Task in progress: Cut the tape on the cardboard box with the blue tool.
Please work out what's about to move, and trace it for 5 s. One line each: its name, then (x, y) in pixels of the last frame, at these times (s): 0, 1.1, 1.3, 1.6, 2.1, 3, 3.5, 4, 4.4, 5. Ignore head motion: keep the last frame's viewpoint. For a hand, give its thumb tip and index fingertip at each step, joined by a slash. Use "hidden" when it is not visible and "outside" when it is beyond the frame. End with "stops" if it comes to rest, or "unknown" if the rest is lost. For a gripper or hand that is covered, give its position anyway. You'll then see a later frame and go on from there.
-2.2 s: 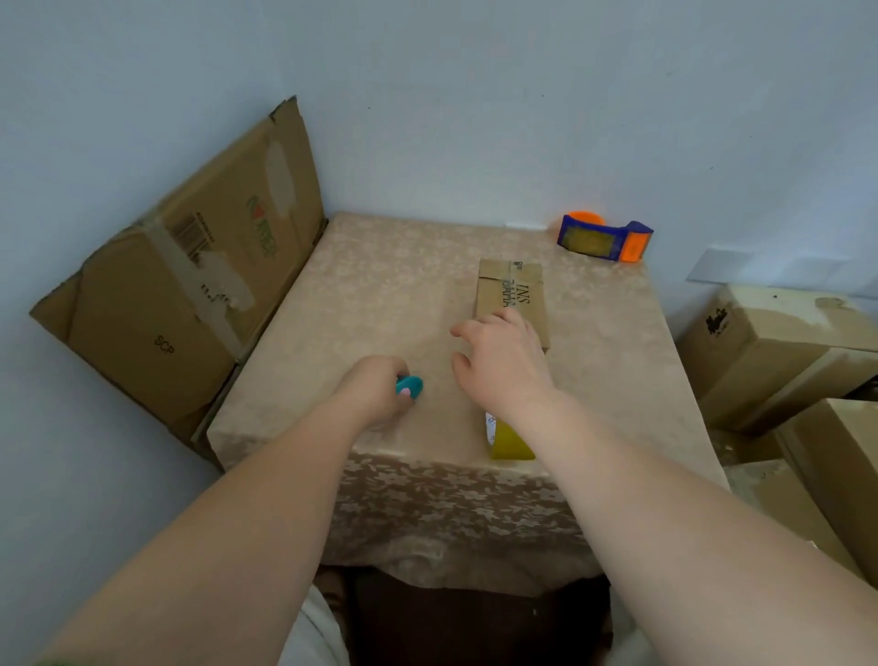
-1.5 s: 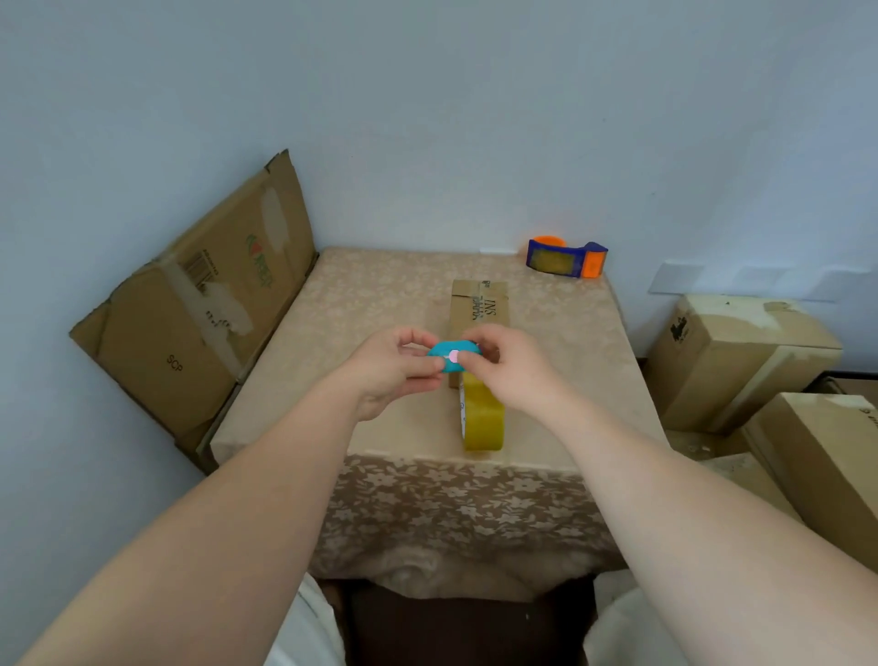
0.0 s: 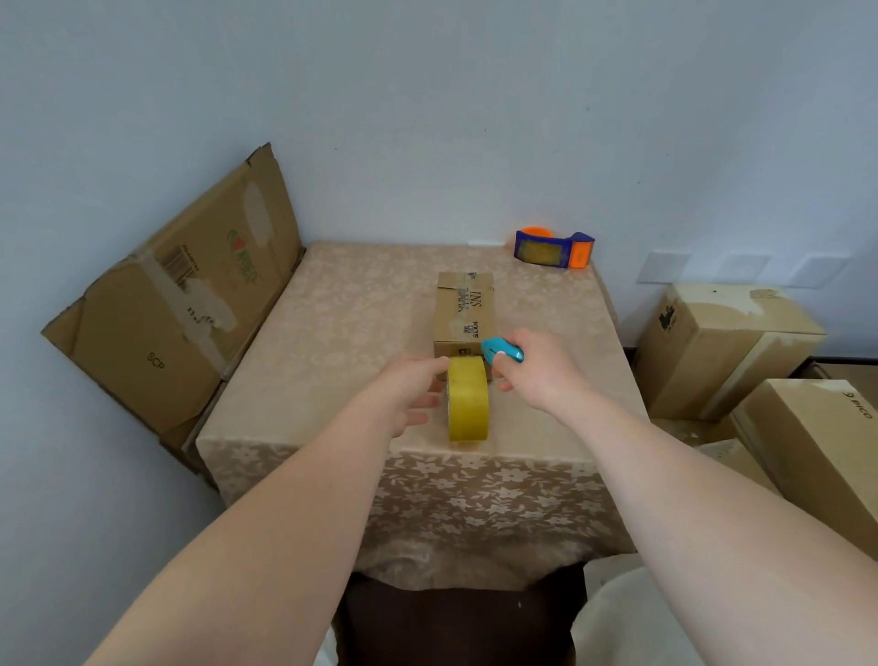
small blue cutter: (502, 350) (472, 343) (471, 343) (473, 345) (496, 344) (475, 358) (469, 363) (470, 362) (476, 361) (479, 357)
yellow tape roll: (468, 400) (467, 414) (468, 422) (467, 423) (471, 424) (468, 427) (467, 428) (467, 428) (466, 427) (459, 423)
left hand: (451, 359)/(448, 368) (482, 374)/(485, 380) (483, 379)/(487, 386) (479, 381)/(486, 391) (484, 375)/(475, 384) (484, 381)/(484, 390) (485, 384)/(486, 391) (484, 383)/(485, 388) (482, 385)/(482, 389) (475, 386)/(480, 395)
right hand: (498, 350)/(496, 344) (472, 346)/(471, 340) (470, 345)/(470, 337) (471, 346)/(467, 336) (491, 346)/(494, 343) (469, 361)/(476, 354) (466, 364)/(472, 358) (468, 361)/(470, 354) (475, 357)/(474, 350) (473, 356)/(466, 348)

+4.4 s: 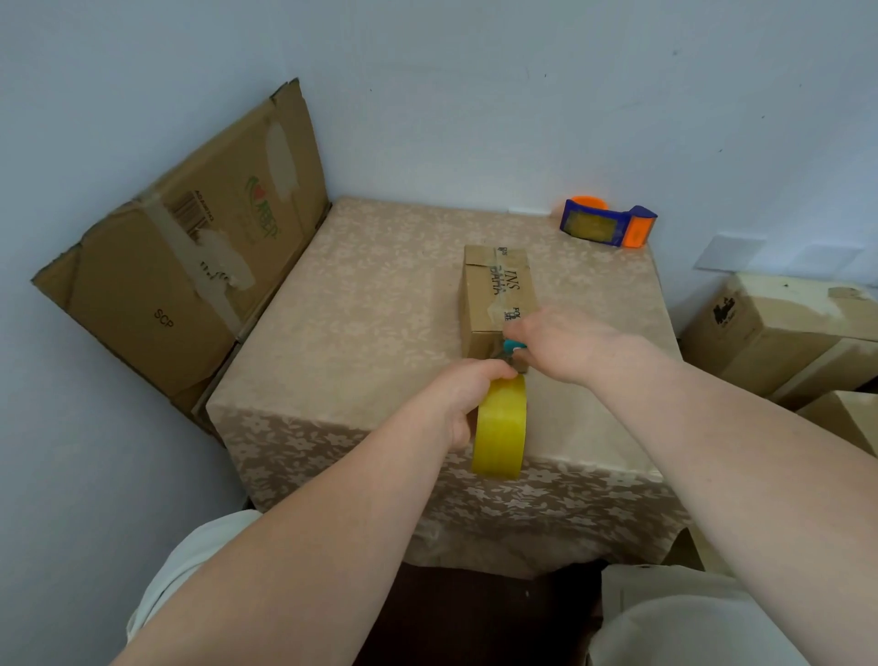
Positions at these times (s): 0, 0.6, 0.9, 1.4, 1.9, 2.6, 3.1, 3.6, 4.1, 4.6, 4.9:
small blue cutter: (513, 347) (518, 343) (520, 346) (510, 350) (522, 342) (521, 350) (524, 344) (548, 361) (535, 358) (543, 395) (547, 413)
yellow tape roll: (501, 428) (495, 423) (493, 420) (491, 420) (492, 420) (484, 419) (470, 433) (449, 443) (451, 482) (398, 430) (347, 365)
left hand: (519, 377)/(518, 380) (511, 378)/(516, 388) (509, 376)/(515, 386) (508, 376)/(514, 386) (507, 375)/(513, 383) (501, 373)/(508, 388) (491, 383)/(494, 395) (477, 386)/(479, 353) (486, 410)/(485, 359) (429, 390)/(412, 314) (385, 367)/(410, 332)
right hand: (513, 344)/(512, 334) (512, 343)/(503, 332) (513, 346)/(503, 336) (519, 342)/(503, 332) (512, 343)/(505, 326) (520, 350)/(517, 338) (524, 345)/(523, 337) (530, 351)/(525, 347) (486, 363)/(493, 338) (521, 370)/(511, 357) (524, 385)/(513, 377)

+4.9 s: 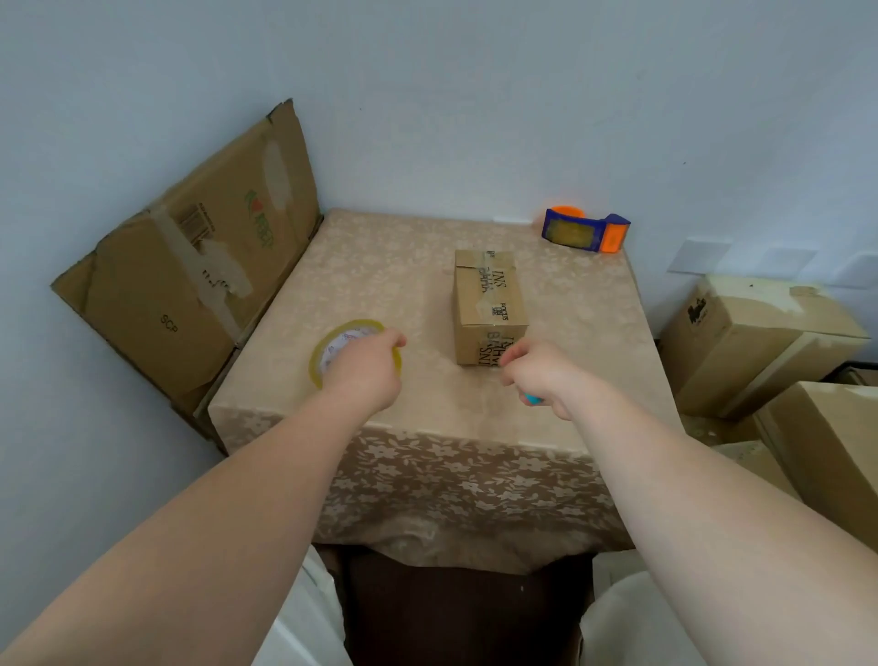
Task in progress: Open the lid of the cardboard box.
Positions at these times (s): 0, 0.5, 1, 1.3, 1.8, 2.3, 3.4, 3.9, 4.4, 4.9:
small blue cutter: (534, 400) (430, 361) (437, 374) stops
small printed cardboard box: (488, 306) (488, 306) (488, 306) (496, 314) (511, 344) (502, 335) stops
left hand: (381, 365)/(404, 332) (358, 369)/(377, 314) (457, 317)/(458, 288) (472, 322)/(474, 304) (501, 290)/(510, 313) (508, 284)/(500, 289) (515, 282)/(486, 288) (520, 311)/(482, 288) (531, 286)/(488, 296) (528, 319)/(483, 292)
right hand: (512, 377)/(502, 370) (420, 377)/(410, 349) (524, 286)/(518, 278) (514, 305)/(511, 296) (516, 291)/(508, 296) (506, 276)/(502, 291) (517, 260)/(503, 289) (520, 259)/(505, 291) (530, 257)/(508, 286) (529, 260)/(508, 288)

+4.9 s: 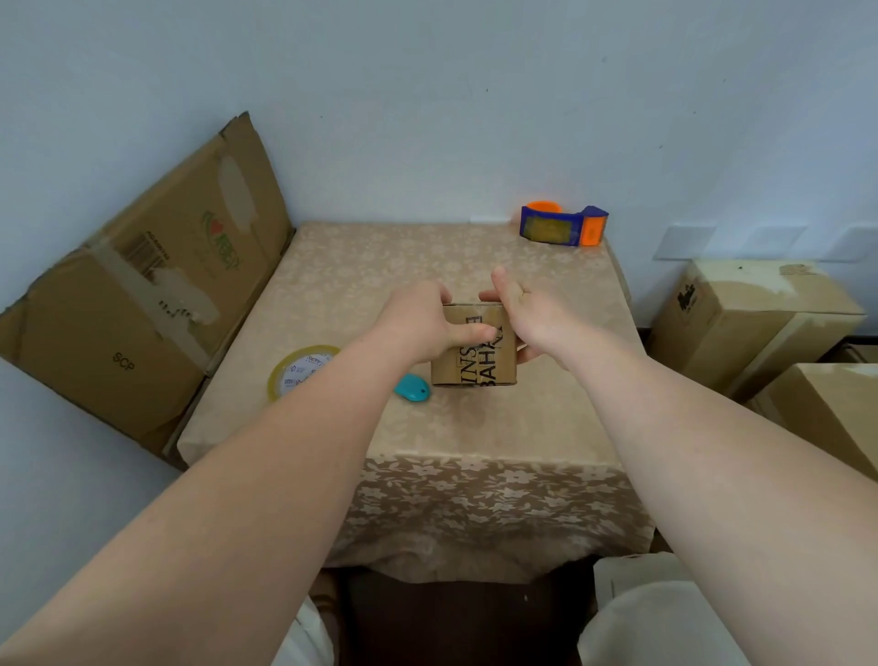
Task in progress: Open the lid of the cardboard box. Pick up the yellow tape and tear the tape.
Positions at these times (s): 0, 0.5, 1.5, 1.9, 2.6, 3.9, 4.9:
yellow tape roll: (302, 372) (302, 372) (302, 372) (302, 372) (302, 372) (302, 372) (352, 366)
small printed cardboard box: (473, 345) (474, 334) (478, 342) (478, 342) (482, 333) (403, 274) (403, 274)
left hand: (497, 330)/(452, 303) (477, 351)/(453, 301) (487, 387)/(457, 312) (480, 394)/(457, 311) (480, 376)/(457, 300) (370, 309)/(364, 287) (360, 318)/(370, 333)
right hand: (495, 267)/(479, 296) (467, 327)/(483, 294) (470, 370)/(487, 309) (465, 350)/(499, 306) (497, 310)/(498, 336) (421, 314)/(433, 301) (360, 335)/(358, 358)

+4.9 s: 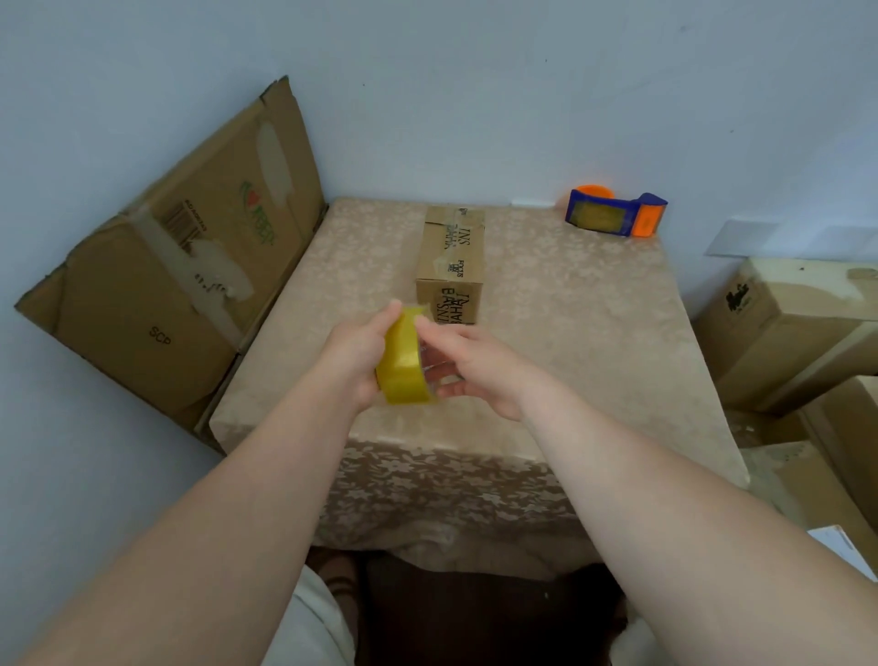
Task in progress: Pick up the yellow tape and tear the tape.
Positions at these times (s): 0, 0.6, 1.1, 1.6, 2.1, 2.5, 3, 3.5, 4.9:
yellow tape roll: (406, 357) (488, 347) (493, 323) (501, 320) (502, 344) (485, 355) (504, 350) (510, 342) (486, 365)
left hand: (405, 304)/(414, 320) (485, 365)/(489, 348) (482, 345)/(481, 328) (497, 340)/(496, 323) (490, 336)/(493, 327) (491, 367)/(480, 350) (510, 383)/(499, 359) (513, 371)/(503, 354) (507, 392)/(497, 372)
right hand: (409, 323)/(402, 347) (496, 298)/(475, 315) (493, 315)/(474, 295) (493, 323)/(480, 305) (517, 306)/(499, 308) (512, 348)/(506, 320) (525, 345)/(502, 344) (520, 370)/(490, 332) (523, 373)/(525, 374)

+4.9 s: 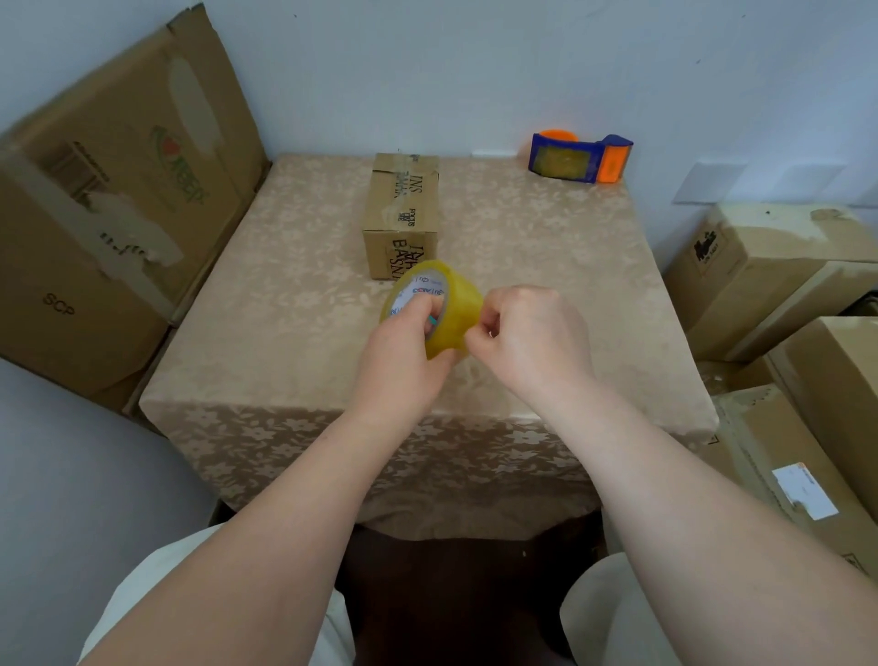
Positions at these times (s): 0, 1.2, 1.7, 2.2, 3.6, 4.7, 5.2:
yellow tape roll: (432, 310) (447, 330) (459, 333) (457, 351) (447, 359) stops
left hand: (464, 345)/(451, 323) (468, 331)/(459, 310) (476, 337)/(468, 307) (471, 324)/(441, 291) (438, 294)/(448, 300) (446, 293)/(455, 304) (458, 303)/(455, 267)
right hand: (480, 323)/(483, 325) (465, 306)/(467, 275) (485, 289)/(481, 296) (469, 286)/(465, 288) (456, 300)/(452, 293) (452, 300)/(454, 305) (455, 303)/(455, 309)

